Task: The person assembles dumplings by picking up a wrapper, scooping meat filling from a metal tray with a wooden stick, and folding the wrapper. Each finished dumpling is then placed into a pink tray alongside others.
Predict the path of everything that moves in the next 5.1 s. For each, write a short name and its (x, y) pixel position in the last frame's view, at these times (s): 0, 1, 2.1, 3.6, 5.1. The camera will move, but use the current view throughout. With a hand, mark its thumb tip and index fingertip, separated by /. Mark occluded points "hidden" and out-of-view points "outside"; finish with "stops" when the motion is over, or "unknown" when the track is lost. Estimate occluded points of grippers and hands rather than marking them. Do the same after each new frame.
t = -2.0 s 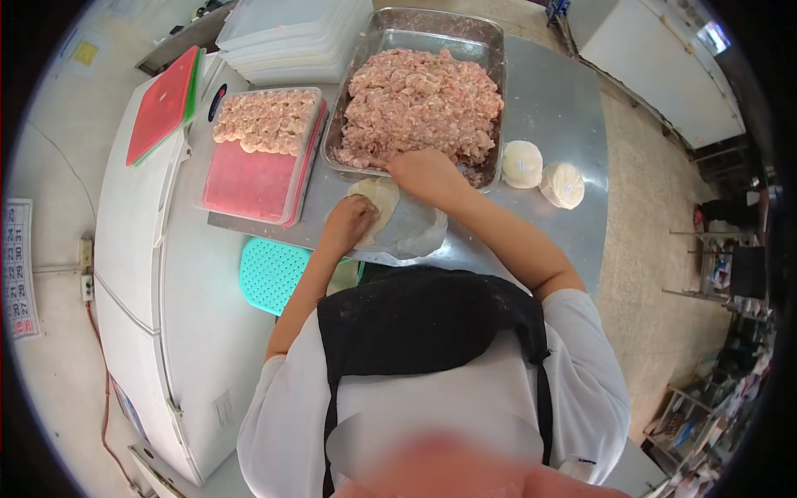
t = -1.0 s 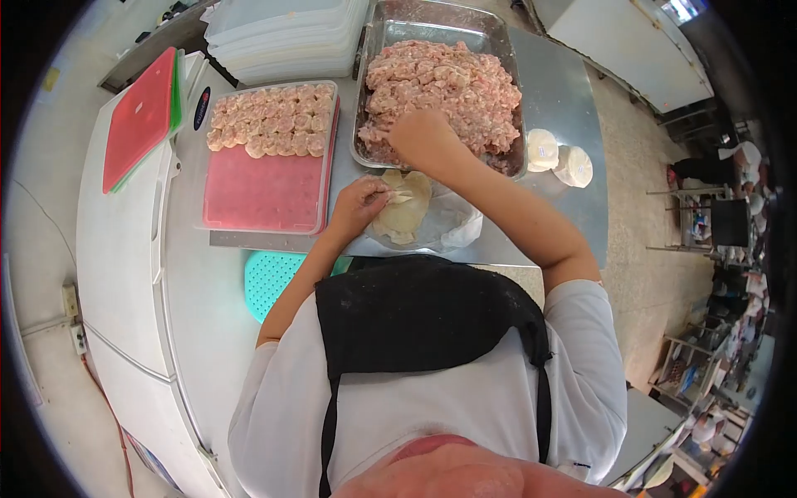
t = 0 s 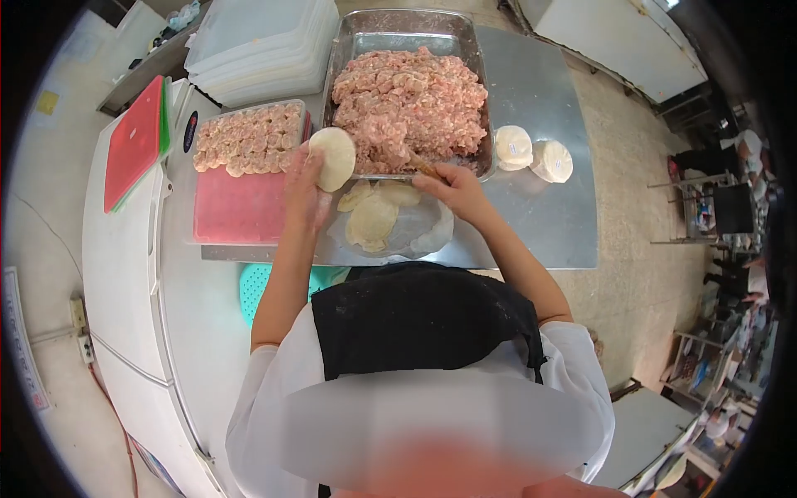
wooden-handled filling spreader: (416, 162) (441, 110) (441, 137) (380, 172) (388, 149)
round dumpling wrapper: (331, 158) (374, 112) (388, 138) (208, 163) (224, 169)
left hand: (306, 147)/(322, 133) (351, 94)/(370, 80) (406, 159)/(404, 124) (228, 172)/(208, 147) (360, 207)/(358, 204)
right hand: (418, 181)/(421, 185) (481, 124)/(472, 115) (474, 150)/(465, 140) (401, 198)/(406, 196) (405, 161)/(414, 164)

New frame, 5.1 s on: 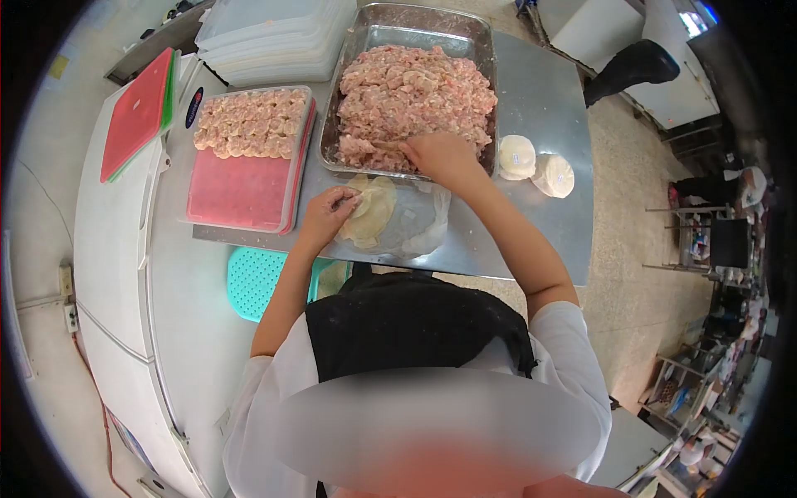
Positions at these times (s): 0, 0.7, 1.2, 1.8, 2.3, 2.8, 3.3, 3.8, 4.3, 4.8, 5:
wooden-handled filling spreader: (391, 146) (361, 155) (379, 193) (392, 149) (435, 164) (446, 166) (471, 169) (433, 149) (413, 151) (372, 151) (421, 127)
round dumpling wrapper: (360, 199) (354, 194) (310, 146) (376, 133) (371, 127) (405, 125) (426, 138) (394, 116) (368, 129) (305, 120) (233, 137)
left hand: (356, 201)/(355, 198) (349, 165)/(359, 162) (300, 124)/(316, 116) (333, 88)/(376, 99) (359, 72)/(388, 81) (414, 139)/(432, 113) (436, 159)/(452, 113) (406, 136)/(410, 118) (379, 152)/(388, 125) (324, 142)/(321, 115) (248, 150)/(241, 131)
right hand: (407, 160)/(416, 164) (360, 186)/(373, 177) (367, 222)/(387, 219) (406, 195)/(411, 185) (443, 202)/(449, 190) (470, 219)/(469, 204) (502, 218)/(502, 200) (469, 183)/(474, 171) (443, 191)/(447, 176) (399, 172)/(402, 159) (428, 149)/(428, 143)

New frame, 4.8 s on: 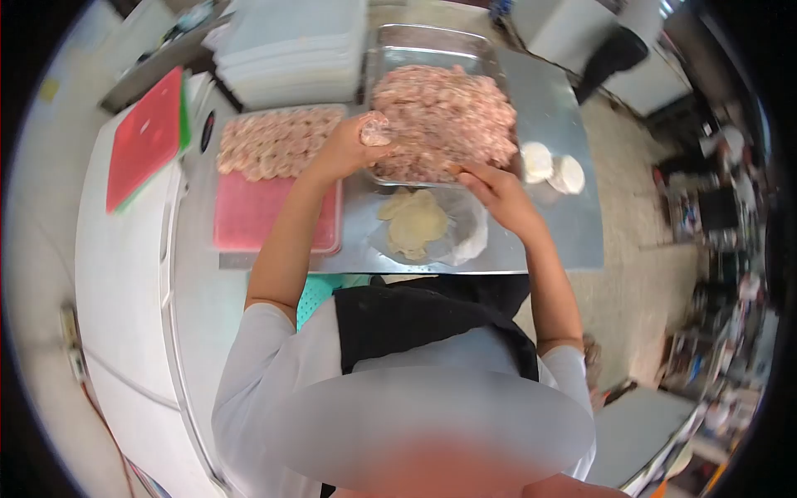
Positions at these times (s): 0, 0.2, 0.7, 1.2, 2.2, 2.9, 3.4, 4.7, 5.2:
wooden-handled filling spreader: (436, 162) (464, 140) (477, 133) (394, 124) (418, 175) (479, 130) (480, 137) (482, 145) (490, 151)
round dumpling wrapper: (375, 132) (276, 153) (236, 168) stops
round dumpling wrapper: hidden hidden hidden (405, 211) (415, 214) (444, 146) (443, 141) (456, 144) (463, 152)
left hand: (393, 154)/(383, 129) (292, 168)/(281, 149) (245, 174)/(219, 152) (382, 208)/(387, 192) (406, 209)/(417, 205) (433, 141)/(439, 136) (438, 137)/(440, 133) (444, 136)/(452, 128) (447, 143)/(459, 135)
right hand: (465, 180)/(463, 168) (474, 159)/(470, 155) (484, 157)/(477, 156) (423, 125)/(430, 124) (437, 177)/(445, 181) (486, 144)/(471, 144) (473, 154)/(465, 150) (465, 160)/(466, 160) (471, 165)/(472, 165)

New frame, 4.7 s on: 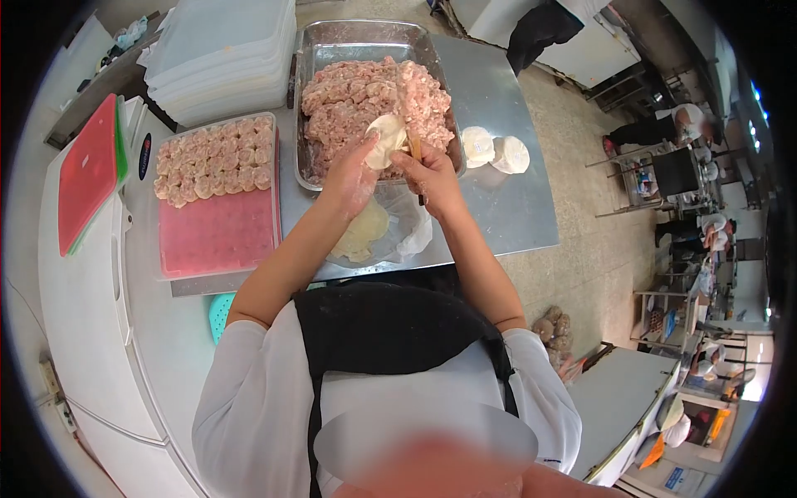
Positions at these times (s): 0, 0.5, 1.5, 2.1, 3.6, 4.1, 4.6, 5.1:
wooden-handled filling spreader: (412, 137) (421, 142) (433, 149) (450, 165) (379, 154) (417, 125) (420, 123) (357, 136)
round dumpling wrapper: (385, 139) (394, 148) (376, 129) (432, 150) (323, 139) (150, 214) (158, 201) (157, 200)
left hand: (371, 134)/(380, 124) (374, 140)/(388, 130) (341, 91)/(369, 98) (427, 162)/(438, 120) (344, 161)/(333, 136) (162, 215)/(140, 201) (162, 206)/(150, 195) (239, 194)/(232, 180)
right hand: (395, 155)/(396, 156) (402, 160)/(403, 160) (450, 181)/(451, 168) (482, 198)/(473, 183) (419, 174)/(415, 164) (428, 146)/(419, 148) (433, 145)/(422, 146) (387, 142)/(394, 141)

